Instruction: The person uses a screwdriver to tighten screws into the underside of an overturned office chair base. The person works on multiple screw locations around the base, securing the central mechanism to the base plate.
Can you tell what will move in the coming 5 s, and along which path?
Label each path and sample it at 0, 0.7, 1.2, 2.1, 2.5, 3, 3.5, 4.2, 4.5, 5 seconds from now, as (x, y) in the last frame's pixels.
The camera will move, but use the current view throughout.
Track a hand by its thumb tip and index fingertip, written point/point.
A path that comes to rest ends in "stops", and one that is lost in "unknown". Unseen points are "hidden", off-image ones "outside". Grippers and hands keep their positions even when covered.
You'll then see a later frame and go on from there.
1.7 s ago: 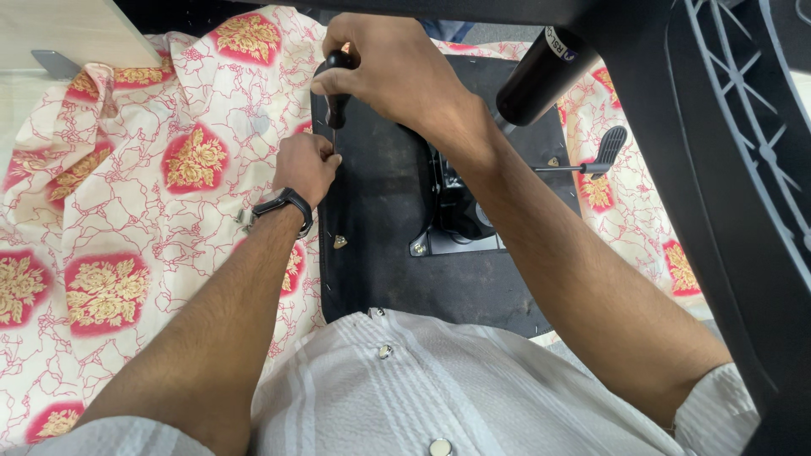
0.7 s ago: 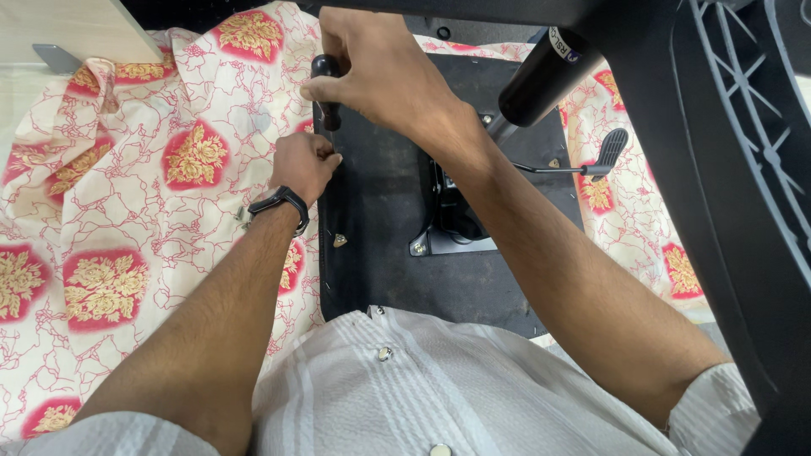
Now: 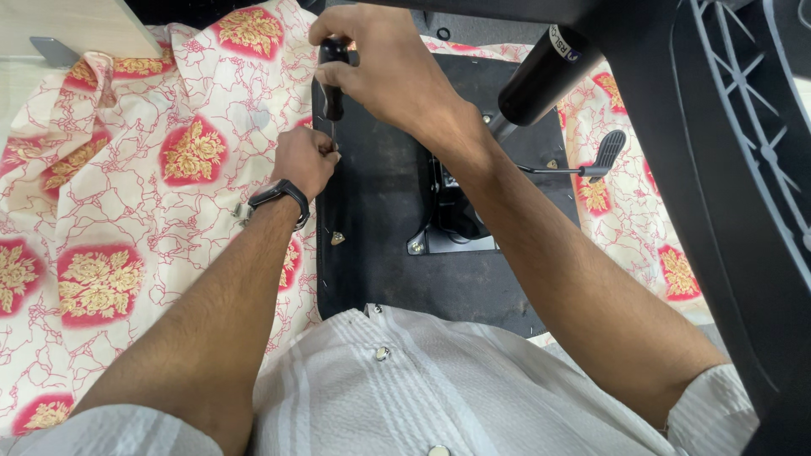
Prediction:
right hand: (310, 67)/(315, 38) (310, 72)/(318, 48) (319, 87)/(321, 66) (315, 86)/(343, 68) (332, 78)/(330, 57) (326, 81)/(320, 42) (315, 77)/(317, 42) (324, 79)/(332, 53) (327, 75)/(326, 41) (331, 85)/(341, 68)

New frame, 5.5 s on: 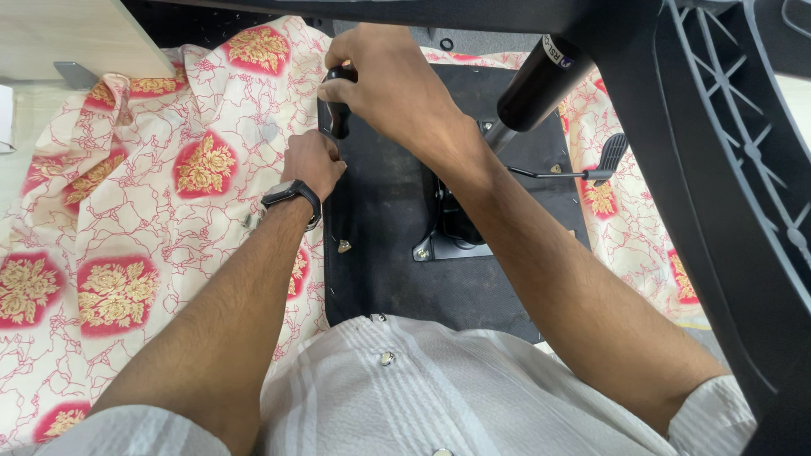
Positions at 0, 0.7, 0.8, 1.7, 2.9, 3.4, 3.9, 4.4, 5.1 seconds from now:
right hand: (325, 86)/(336, 62) (323, 84)/(319, 55) (330, 87)/(332, 55) (327, 94)/(317, 66) (329, 90)/(331, 74) (323, 89)/(328, 67) (323, 98)/(322, 73) (335, 83)/(334, 53) (321, 83)/(316, 66)

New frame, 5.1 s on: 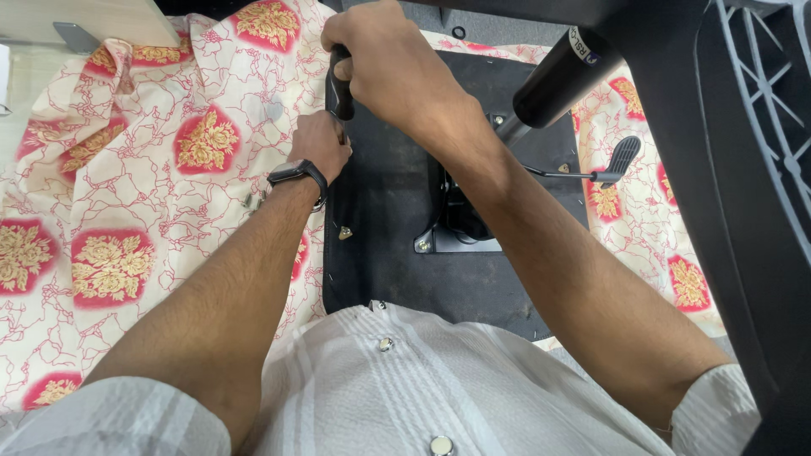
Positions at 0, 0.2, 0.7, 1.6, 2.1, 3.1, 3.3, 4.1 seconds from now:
right hand: (338, 61)/(334, 43) (335, 68)/(363, 72) (319, 75)/(351, 71) (323, 60)/(373, 72) (322, 74)/(373, 75) (321, 54)/(356, 43) (329, 69)/(363, 62) (365, 49)/(369, 53)

